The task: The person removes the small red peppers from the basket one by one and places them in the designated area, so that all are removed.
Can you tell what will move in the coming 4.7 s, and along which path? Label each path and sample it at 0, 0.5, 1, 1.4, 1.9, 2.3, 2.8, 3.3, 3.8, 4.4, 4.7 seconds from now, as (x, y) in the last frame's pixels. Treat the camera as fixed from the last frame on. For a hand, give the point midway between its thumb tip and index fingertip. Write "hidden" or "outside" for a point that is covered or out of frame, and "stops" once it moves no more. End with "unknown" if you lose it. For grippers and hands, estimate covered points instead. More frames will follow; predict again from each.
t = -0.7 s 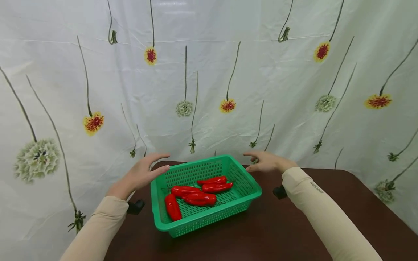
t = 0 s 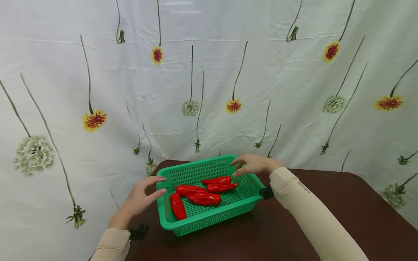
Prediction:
small red pepper: (204, 199) (204, 199) (204, 199) (204, 199) (204, 199) (204, 199) (203, 204) (203, 204) (201, 203) (198, 195) (199, 191)
left hand: (158, 184) (164, 194) (161, 202) (158, 202) stops
right hand: (222, 170) (214, 175) (209, 180) (204, 186) (198, 193) (196, 197) (196, 199) (198, 200) (197, 200) (194, 192) (195, 189)

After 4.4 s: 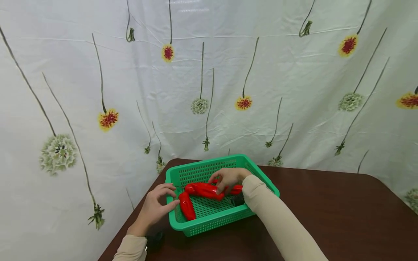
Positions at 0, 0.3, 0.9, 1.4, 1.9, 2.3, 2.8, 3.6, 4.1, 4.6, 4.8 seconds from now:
small red pepper: (209, 191) (211, 188) (220, 185) (213, 204) stops
small red pepper: (234, 190) (234, 190) (234, 190) (234, 190) (234, 190) (234, 190) (235, 191) (232, 194) (230, 193) (227, 189) (226, 187)
right hand: (204, 189) (206, 185) (210, 177) (213, 178) (218, 179) (218, 182) (219, 186) (221, 190) (219, 188) (212, 183) (213, 179)

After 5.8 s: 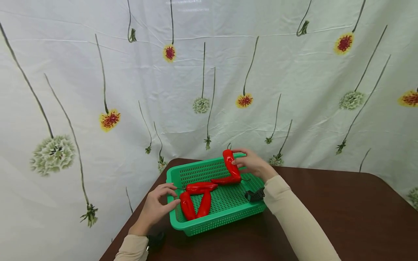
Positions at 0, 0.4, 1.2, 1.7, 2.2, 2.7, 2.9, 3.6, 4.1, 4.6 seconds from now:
small red pepper: (232, 165) (240, 159) (264, 164) (276, 168) (283, 174) (286, 183) (287, 186) (286, 191) stops
right hand: (224, 156) (234, 151) (259, 155) (271, 158) (278, 166) (279, 175) (281, 179) (279, 184) stops

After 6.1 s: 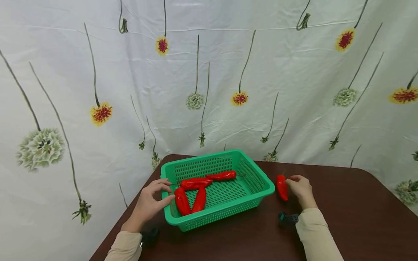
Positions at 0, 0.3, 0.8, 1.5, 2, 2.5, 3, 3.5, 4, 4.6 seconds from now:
right hand: (280, 179) (278, 173) (265, 164) (245, 156) (229, 158) (222, 161) (219, 164) (217, 166) (218, 168) (218, 171)

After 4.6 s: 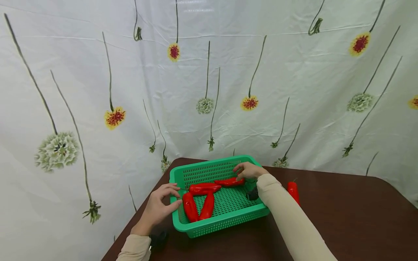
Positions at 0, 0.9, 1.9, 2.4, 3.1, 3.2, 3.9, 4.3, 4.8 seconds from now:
small red pepper: (231, 182) (229, 185) (228, 187) (226, 187) (227, 180) (227, 179) (221, 174) (224, 171) (236, 166)
right hand: (226, 176) (227, 182) (227, 184) (224, 183) (225, 177) (225, 176) (221, 172) (225, 169) (236, 166)

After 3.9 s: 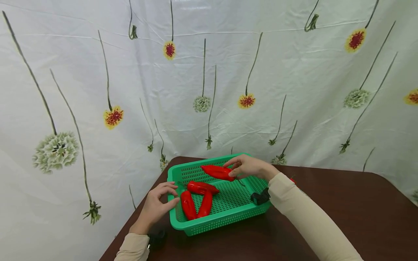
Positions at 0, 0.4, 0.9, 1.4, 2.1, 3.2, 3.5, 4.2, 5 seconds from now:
small red pepper: (219, 173) (222, 169) (233, 164) (251, 160) (274, 162) (300, 179) (303, 182) (303, 188) (301, 190)
right hand: (219, 170) (222, 168) (234, 165) (251, 163) (272, 165) (295, 181) (298, 184) (297, 189) (295, 190)

